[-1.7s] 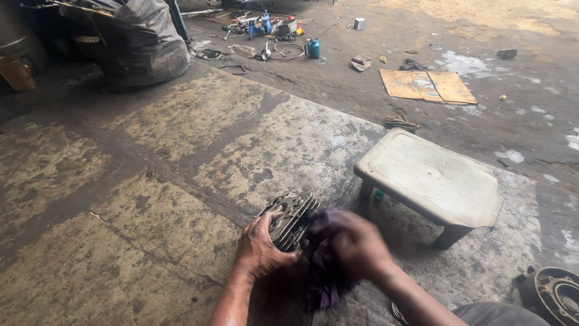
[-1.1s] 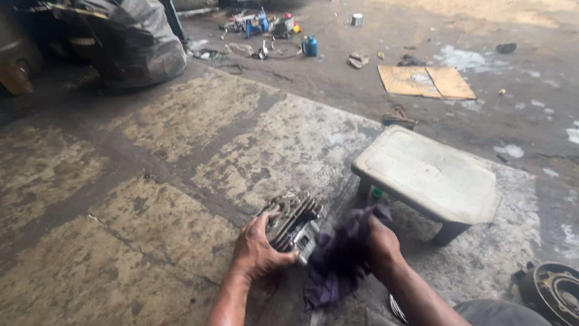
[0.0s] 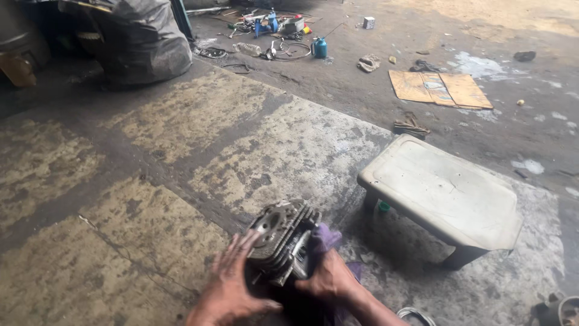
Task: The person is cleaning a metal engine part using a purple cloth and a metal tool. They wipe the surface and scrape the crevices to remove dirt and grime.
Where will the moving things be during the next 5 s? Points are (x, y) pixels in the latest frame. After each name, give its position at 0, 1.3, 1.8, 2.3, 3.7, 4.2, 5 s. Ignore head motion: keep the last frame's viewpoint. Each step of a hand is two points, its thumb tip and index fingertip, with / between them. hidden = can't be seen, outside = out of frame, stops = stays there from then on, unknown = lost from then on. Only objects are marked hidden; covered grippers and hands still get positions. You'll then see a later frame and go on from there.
finned metal engine cylinder head: (284, 239) (300, 240) (304, 241) (300, 239) (304, 241) stops
purple cloth: (327, 249) (345, 293) (344, 301) (355, 284) (330, 304) stops
flat silver scraper blade: hidden hidden outside outside (338, 265) stops
left hand: (279, 295)/(254, 224) (305, 248)/(285, 213) (307, 250)/(288, 216) (304, 245)/(285, 214) (309, 249)/(291, 216) stops
right hand: (297, 276)/(303, 226) (374, 238)/(357, 233) (361, 254)/(345, 241) (346, 310)/(329, 293) (342, 267)/(339, 263) stops

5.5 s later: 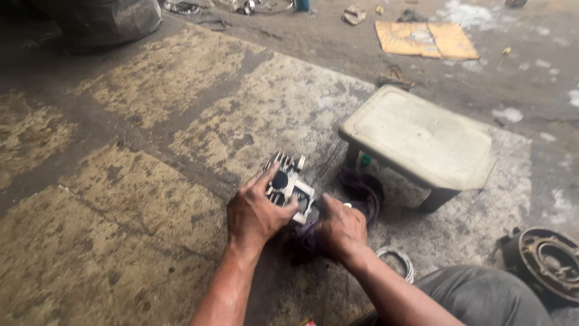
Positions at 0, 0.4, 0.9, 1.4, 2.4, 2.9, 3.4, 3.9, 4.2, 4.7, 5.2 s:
flat silver scraper blade: (318, 206) (317, 200) (311, 195) (316, 201) (319, 199) (319, 195) (321, 198) (334, 206) (330, 206) (326, 205) (327, 213)
left hand: (294, 195)/(273, 161) (290, 196)/(272, 164) (289, 195)/(271, 164) (292, 197)/(276, 164) (287, 196)/(273, 167) (285, 220)/(254, 161) (297, 223)/(287, 171) (309, 230)/(313, 179) (307, 232)/(308, 178) stops
right hand: (319, 214)/(320, 204) (320, 207)/(318, 204) (320, 214)/(315, 197) (319, 211)/(321, 196) (323, 201)/(327, 202) (328, 197)/(326, 199) (337, 205)/(327, 201) (333, 219)/(337, 220) (339, 216)/(344, 221) (333, 212)/(338, 222) (328, 216)/(333, 222)

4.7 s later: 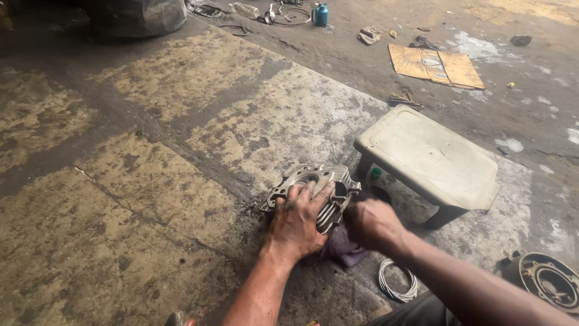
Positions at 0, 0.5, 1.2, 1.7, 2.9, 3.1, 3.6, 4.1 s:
purple cloth: (344, 247) (344, 247) (351, 234) (354, 222) (351, 261) (374, 206) (371, 189) (361, 197)
left hand: (325, 234)/(330, 183) (326, 235)/(332, 184) (308, 226)/(303, 173) (299, 220)/(292, 171) (295, 221)/(287, 172) (298, 220)/(291, 169) (298, 217)/(291, 170) (296, 215)/(289, 172)
right hand: (350, 218)/(355, 229) (346, 222)/(349, 228) (373, 221)/(368, 212) (370, 200)/(368, 199) (359, 249)/(352, 234) (381, 194)/(369, 183) (369, 202)/(361, 182) (371, 199)/(360, 193)

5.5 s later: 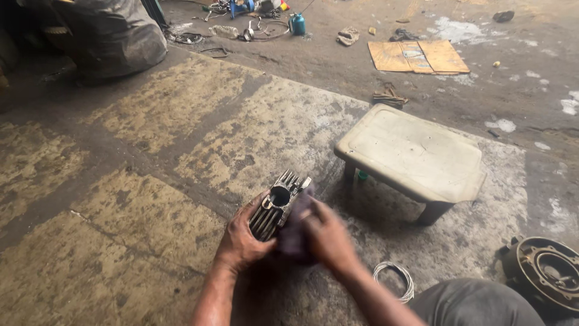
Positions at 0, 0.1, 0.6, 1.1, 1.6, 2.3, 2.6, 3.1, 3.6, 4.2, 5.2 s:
purple cloth: (297, 231) (292, 232) (279, 282) (285, 281) (308, 287) stops
flat silver scraper blade: hidden hidden hidden hidden (305, 210) (286, 220) (294, 216) (292, 215) (291, 214) (300, 200) (290, 214)
left hand: (275, 237)/(264, 190) (280, 224)/(265, 186) (286, 238)/(264, 192) (279, 242)/(265, 189) (277, 244)/(265, 191) stops
right hand: (306, 213)/(311, 196) (296, 237)/(308, 207) (309, 266)/(292, 256) (296, 269)/(285, 249) (315, 211)/(309, 208) (283, 221)/(282, 238) (297, 220)/(301, 227) (293, 216)/(295, 224) (291, 213)/(292, 217) (303, 201)/(299, 206) (294, 217)/(295, 225)

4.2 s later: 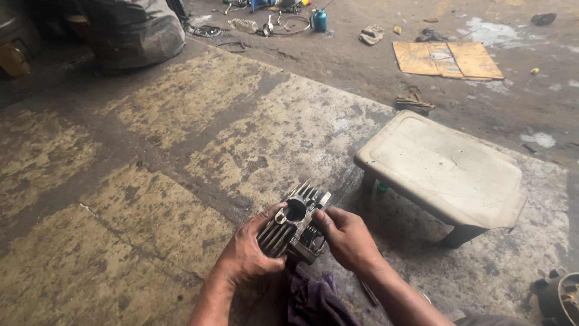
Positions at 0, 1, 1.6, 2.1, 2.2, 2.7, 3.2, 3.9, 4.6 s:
finned metal engine cylinder head: (295, 223) (296, 217) (302, 215) (303, 213) (302, 215) (302, 212) (303, 213) (304, 211) (302, 202)
flat silver scraper blade: (316, 214) (303, 226) (335, 218) (320, 222) (331, 220) (314, 225) (319, 224) (380, 235) (394, 257)
dark sandpaper strip: (369, 293) (369, 293) (369, 293) (369, 293) (369, 293) (369, 293) (369, 293) (369, 293) (297, 230)
left hand: (282, 260)/(284, 201) (283, 257)/(282, 197) (295, 254)/(283, 197) (298, 252)/(285, 195) (297, 253)/(283, 194) (298, 249)/(282, 194) (303, 251)/(285, 196) (302, 252)/(285, 193) (304, 211)/(293, 202)
right hand: (318, 213)/(313, 216) (308, 228)/(308, 236) (338, 215)/(337, 220) (323, 226)/(327, 228) (332, 217)/(332, 218) (317, 226)/(316, 225) (321, 227)/(324, 232) (370, 246)/(380, 243) (314, 220)/(317, 212)

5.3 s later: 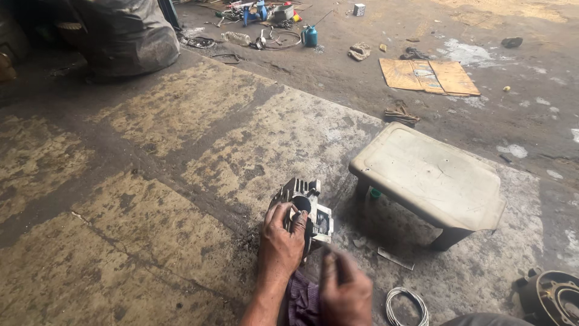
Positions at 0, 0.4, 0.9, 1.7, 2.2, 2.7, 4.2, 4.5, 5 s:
finned metal engine cylinder head: (305, 214) (302, 209) (307, 220) (306, 213) (307, 222) (304, 225) (309, 218) (308, 237) (314, 224)
dark sandpaper strip: (308, 236) (307, 235) (301, 242) (302, 236) (295, 245) (293, 244) (295, 245) (294, 264) (308, 251)
left hand: (303, 216)/(290, 207) (303, 215)/(292, 208) (300, 220)/(297, 218) (302, 218)/(302, 212) (298, 226)/(298, 210) (294, 222)/(293, 210) (288, 223)/(284, 206) (292, 232)/(292, 221) (303, 218)/(297, 203)
right hand: (328, 254)/(323, 247) (320, 220)/(325, 219) (338, 255)/(337, 237) (316, 230)/(312, 221) (312, 239)/(310, 239) (323, 244)/(320, 260) (316, 306)/(309, 284) outside/(315, 304) (345, 244)/(336, 236)

